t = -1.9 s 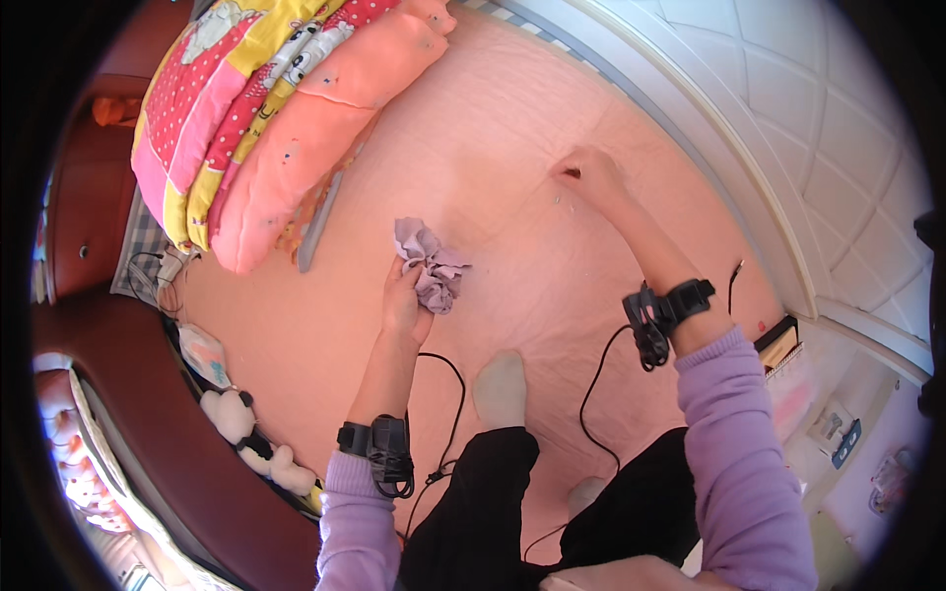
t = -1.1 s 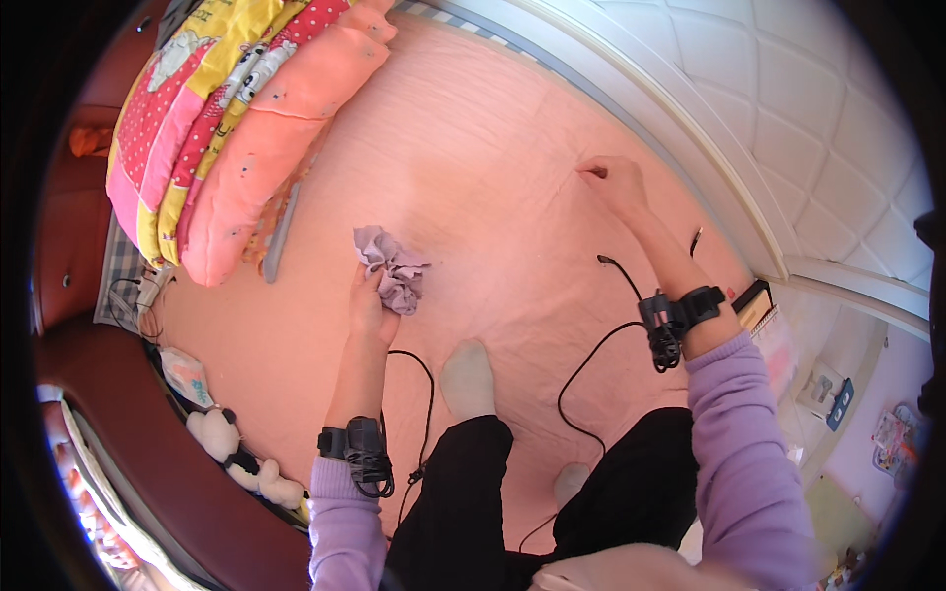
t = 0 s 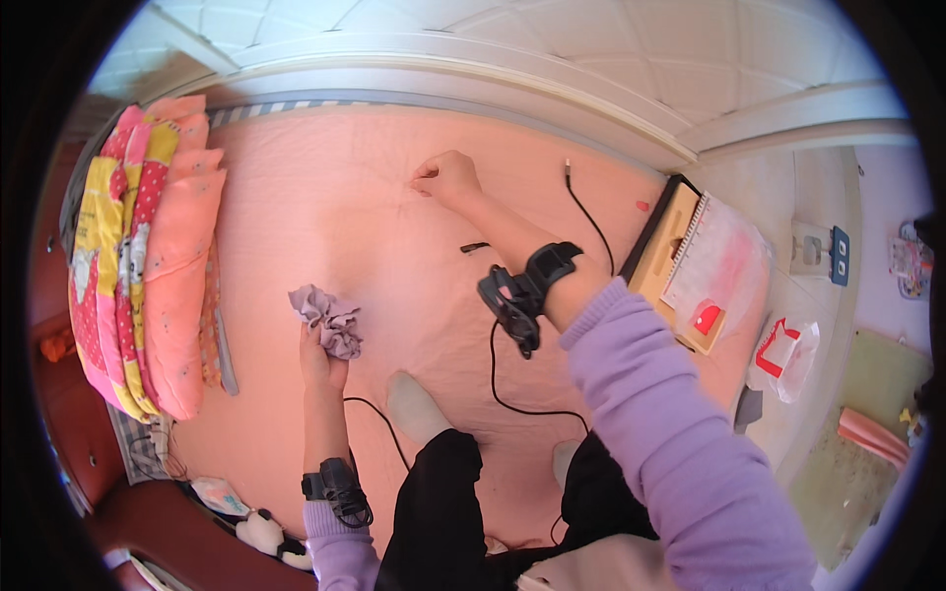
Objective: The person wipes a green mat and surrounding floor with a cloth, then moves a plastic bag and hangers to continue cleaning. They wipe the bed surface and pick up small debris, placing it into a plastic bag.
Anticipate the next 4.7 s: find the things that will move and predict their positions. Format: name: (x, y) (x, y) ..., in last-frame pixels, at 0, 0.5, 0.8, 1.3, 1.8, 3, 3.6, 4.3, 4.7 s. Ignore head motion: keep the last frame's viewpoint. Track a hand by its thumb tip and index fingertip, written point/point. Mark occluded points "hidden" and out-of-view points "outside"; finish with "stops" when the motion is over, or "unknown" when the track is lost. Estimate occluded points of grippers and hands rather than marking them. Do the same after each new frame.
white and red plastic bag: (785, 356) (785, 356) (785, 356) (785, 356) (798, 356) (766, 259) (758, 270) (771, 301) (771, 301)
left hand: (321, 321)/(320, 301) (322, 305)/(327, 284) (324, 296)/(330, 275) (327, 304)/(332, 283) (325, 308)/(332, 286) (327, 313)/(329, 292) (325, 317)/(327, 297) (320, 320)/(325, 303) (323, 326)/(325, 305)
right hand: (417, 186)/(417, 182) (800, 296)/(797, 288) (828, 364)/(827, 360) (815, 370)/(819, 370) (808, 364)/(813, 357) (811, 321)/(808, 295) (759, 293)/(782, 253) (658, 313)/(644, 300) (636, 221)/(634, 203)

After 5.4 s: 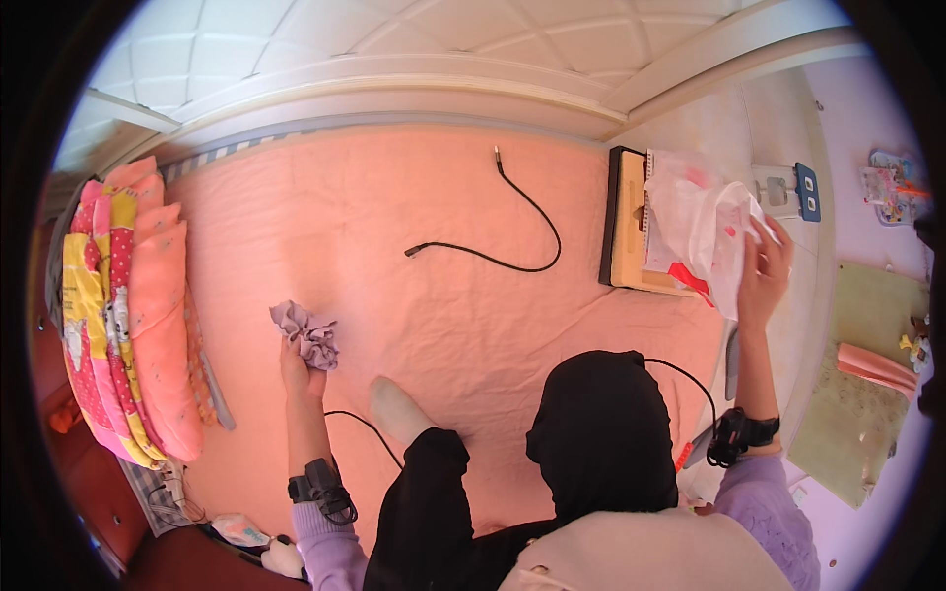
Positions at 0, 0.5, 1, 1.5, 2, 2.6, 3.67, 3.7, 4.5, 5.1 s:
crumpled lilac cloth: (306, 334) (309, 341) (312, 328) (310, 333) (309, 343) (307, 342) (274, 359) (273, 359) (283, 240) (368, 144)
white and red plastic bag: (724, 244) (709, 256) stops
loose black cable: (544, 269) (553, 282) (715, 357) hidden hidden hidden hidden hidden hidden hidden
left hand: (299, 335)/(299, 314) (301, 342)/(298, 321) (303, 326)/(302, 307) (300, 330)/(300, 313) (300, 344)/(298, 325) (298, 342)/(296, 323) (284, 363)/(264, 347) (281, 364)/(259, 348) (313, 260)/(305, 226) (305, 284)/(302, 266)
right hand: (735, 238)/(735, 221) (570, 282)/(560, 269) (747, 368)/(749, 366) (697, 333)/(698, 329) (495, 260)/(485, 242) (714, 272)/(715, 275) (738, 247)/(737, 233) (733, 242)/(731, 228) (433, 196)/(405, 171) (370, 152)/(353, 129)

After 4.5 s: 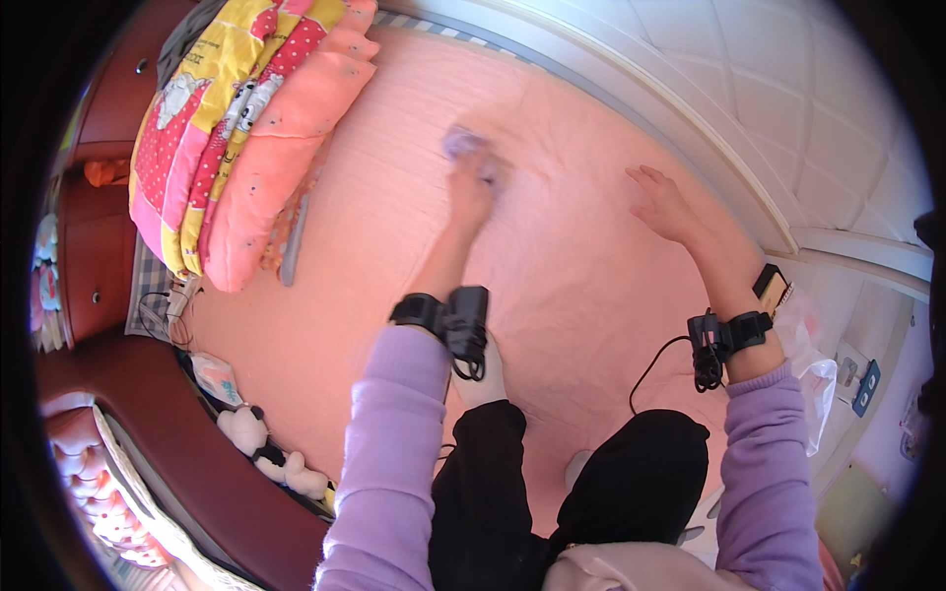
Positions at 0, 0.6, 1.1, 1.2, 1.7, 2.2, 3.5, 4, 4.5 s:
crumpled lilac cloth: (469, 151) (601, 126) (644, 152) (636, 166) (488, 223) (449, 246) (453, 232) (394, 243) (240, 297)
left hand: (486, 188)/(499, 153) (477, 204)/(479, 186) (449, 225)/(458, 215) (459, 226)/(466, 213) (482, 228)/(477, 199) (441, 251)/(434, 230) (444, 235)/(442, 214) (378, 243)/(376, 226) (224, 311)/(219, 289)
right hand: (631, 209)/(623, 172) (599, 134)/(597, 105) (656, 192)/(630, 171) (646, 200)/(620, 180) (575, 225)/(563, 174) (609, 253)/(604, 244) (814, 420)/(817, 411) (847, 369)/(861, 347) (869, 260)/(889, 251)

